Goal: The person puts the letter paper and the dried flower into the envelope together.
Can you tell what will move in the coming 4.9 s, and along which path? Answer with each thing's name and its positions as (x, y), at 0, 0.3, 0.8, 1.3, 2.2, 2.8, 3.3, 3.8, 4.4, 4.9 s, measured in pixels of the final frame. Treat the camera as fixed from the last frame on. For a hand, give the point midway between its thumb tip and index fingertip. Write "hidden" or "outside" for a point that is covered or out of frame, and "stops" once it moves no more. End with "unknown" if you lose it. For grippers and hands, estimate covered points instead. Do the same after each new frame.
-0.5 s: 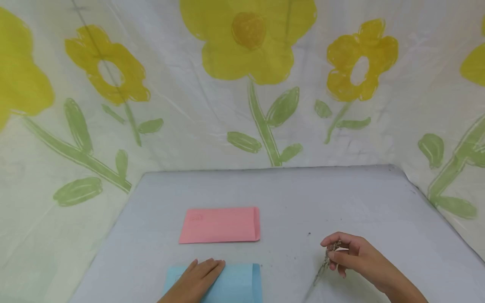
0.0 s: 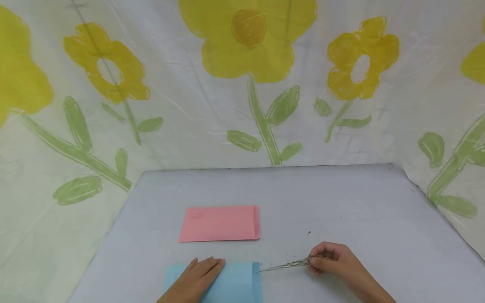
dried flower sprig: (298, 263) (290, 267) (281, 271) (286, 265) (273, 276) (274, 271) (270, 270) (266, 272) (262, 275) (259, 276)
right hand: (309, 260) (301, 264) (291, 270) (294, 268) (283, 277) (289, 273) (287, 273) (281, 275) (273, 280) (267, 281)

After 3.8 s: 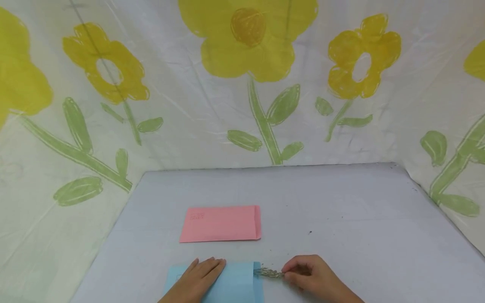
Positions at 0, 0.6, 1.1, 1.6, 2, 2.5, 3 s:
dried flower sprig: (267, 273) (263, 275) (260, 277) (257, 278) (256, 276) hidden hidden
right hand: (282, 275) (274, 280) (268, 281) (260, 279) (261, 280) (252, 281) unknown

